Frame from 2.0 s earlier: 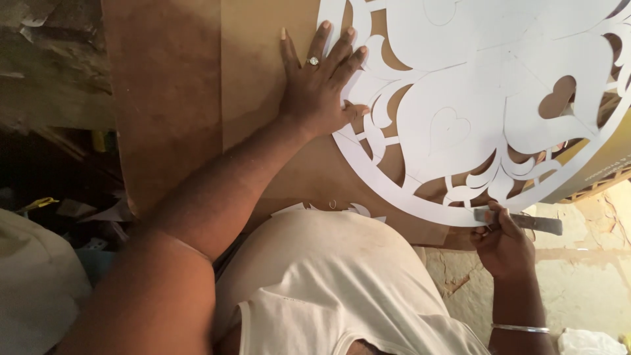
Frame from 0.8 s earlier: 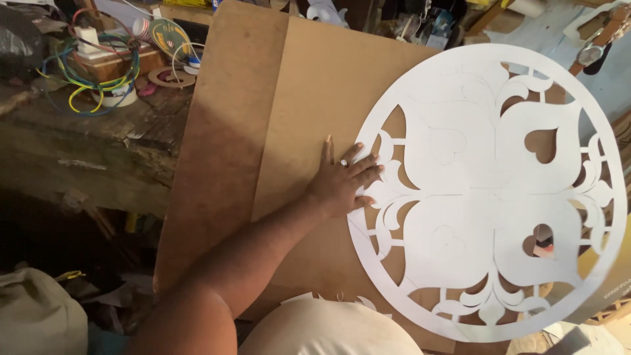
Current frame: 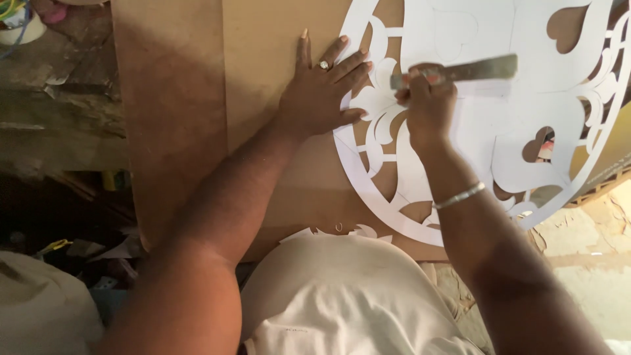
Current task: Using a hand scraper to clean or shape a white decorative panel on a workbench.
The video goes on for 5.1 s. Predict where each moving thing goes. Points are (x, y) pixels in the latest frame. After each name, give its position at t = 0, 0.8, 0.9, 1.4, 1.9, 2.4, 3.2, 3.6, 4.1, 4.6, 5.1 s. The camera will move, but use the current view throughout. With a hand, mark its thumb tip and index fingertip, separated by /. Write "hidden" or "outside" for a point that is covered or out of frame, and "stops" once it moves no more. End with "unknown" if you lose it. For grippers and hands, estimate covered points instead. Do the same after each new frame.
round white cutout panel: (485, 91) (474, 89) (474, 88) (476, 88) (472, 91) (474, 91) (475, 90) (478, 91) (478, 89) (480, 87) (476, 91)
flat metal scraper blade: (455, 73) (439, 61) (437, 60) (439, 57) (438, 54) (438, 50) (434, 51) (436, 51) (432, 53) (432, 54) (447, 55)
right hand: (416, 71)/(410, 75) (403, 60)/(391, 70) (401, 59)/(391, 66) (403, 57)/(390, 65) (401, 58)/(389, 70) (402, 58)/(392, 65) (396, 62)/(389, 77) (400, 65)/(392, 64) (396, 68)/(391, 70) (399, 73)/(396, 75) (406, 60)/(399, 64)

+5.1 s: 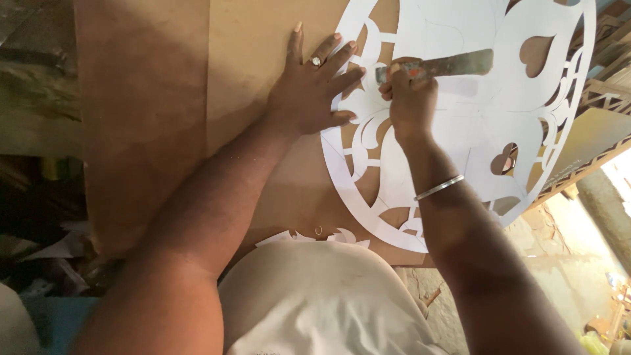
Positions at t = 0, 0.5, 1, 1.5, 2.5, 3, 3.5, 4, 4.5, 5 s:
flat metal scraper blade: (435, 68) (430, 64) (427, 64) (431, 54) (429, 55) (428, 55) (426, 57) (425, 60) (421, 63) (426, 64)
right hand: (396, 69)/(388, 72) (392, 61)/(382, 70) (390, 63)/(381, 68) (392, 58)/(383, 80) (392, 62)/(381, 78) (391, 64)/(381, 80) (388, 66)/(380, 78) (386, 73)/(380, 78) (386, 80)/(381, 82) (388, 77)/(383, 75)

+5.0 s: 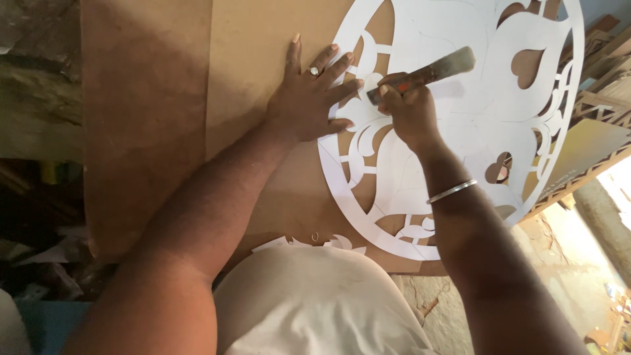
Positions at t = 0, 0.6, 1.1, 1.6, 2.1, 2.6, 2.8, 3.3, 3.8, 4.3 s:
round white cutout panel: (456, 116) (449, 114) (443, 119) (440, 123) (442, 120) (442, 123) (445, 117) (447, 123) (444, 124) (453, 123)
flat metal scraper blade: (422, 76) (410, 88) (416, 103) (420, 105) (422, 104) (422, 105) (423, 105) (425, 107) (424, 104) (468, 124)
left hand: (349, 128)/(357, 83) (350, 108)/(359, 94) (351, 97)/(351, 91) (354, 92)/(355, 100) (365, 80)/(358, 75) (350, 80)/(360, 75) (354, 90)/(358, 87) (359, 100)/(363, 93) (321, 201)/(328, 193) (331, 171)/(345, 111)
right hand: (385, 88)/(380, 86) (373, 95)/(371, 92) (380, 104)/(375, 101) (385, 102)/(380, 101) (387, 102)/(383, 98) (387, 103)/(383, 100) (387, 102)/(384, 98) (389, 104)/(385, 101) (389, 103)/(384, 101) (442, 105)/(440, 100)

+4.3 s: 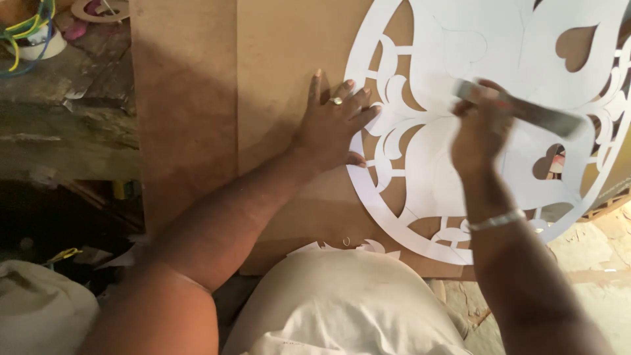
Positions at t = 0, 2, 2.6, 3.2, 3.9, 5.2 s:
round white cutout panel: (498, 108) (419, 34) (402, 43) (366, 59) (355, 57) (361, 55)
flat metal scraper blade: (518, 108) hidden (459, 125) (474, 98) (465, 83) (465, 88)
left hand: (363, 165)/(376, 105) (376, 164)/(376, 121) (382, 165)/(377, 119) (390, 126)/(400, 101) (386, 120)/(395, 97) (387, 121)/(394, 98)
right hand: (485, 90)/(484, 84) (618, 13)/(594, 19) (436, 104)/(438, 91) (431, 97)/(426, 94) (425, 87)/(419, 95) (425, 92)/(418, 99)

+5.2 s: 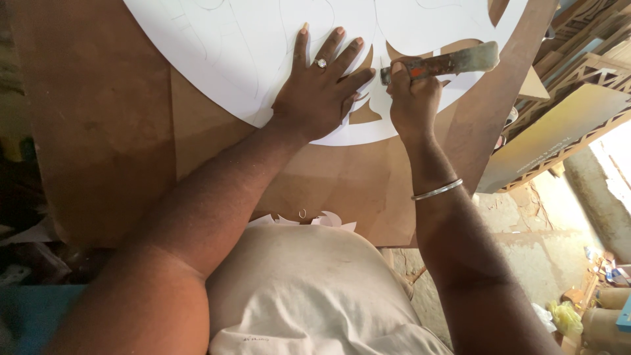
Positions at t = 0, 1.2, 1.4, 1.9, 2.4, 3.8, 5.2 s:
round white cutout panel: (330, 14) (277, 38) (276, 39) (277, 42) (276, 43) (275, 33) (272, 40)
flat metal scraper blade: (440, 65) (442, 42) (442, 45) (440, 57) (435, 69) (442, 44) (437, 62)
right hand: (399, 65)/(390, 73) (397, 56)/(391, 70) (399, 61)/(394, 82) (399, 74)/(391, 89) (395, 80)/(386, 93) (398, 56)/(392, 62) (396, 78)/(387, 90)

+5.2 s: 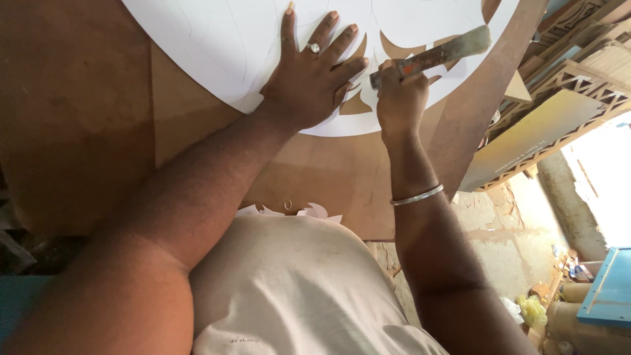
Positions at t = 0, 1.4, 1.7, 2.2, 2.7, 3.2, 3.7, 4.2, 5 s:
round white cutout panel: (266, 20) outside outside outside outside outside outside (385, 42) (362, 52)
flat metal scraper blade: (431, 58) (400, 105) (397, 119) (404, 123) (405, 124) (410, 122) (388, 147) (346, 184) (419, 66)
left hand: (350, 86)/(359, 63) (347, 96)/(364, 71) (344, 94)/(359, 79) (351, 99)/(352, 86) (356, 113)/(346, 91) (355, 141)/(353, 121) (319, 133)/(335, 94) (321, 99)/(337, 69) (336, 81)/(349, 35)
right hand: (390, 71)/(380, 83) (367, 91)/(364, 88) (367, 103)/(364, 98) (375, 103)/(373, 96) (377, 102)/(375, 96) (381, 101)/(380, 94) (379, 115)/(383, 91) (342, 143)/(341, 127) (377, 63)/(367, 73)

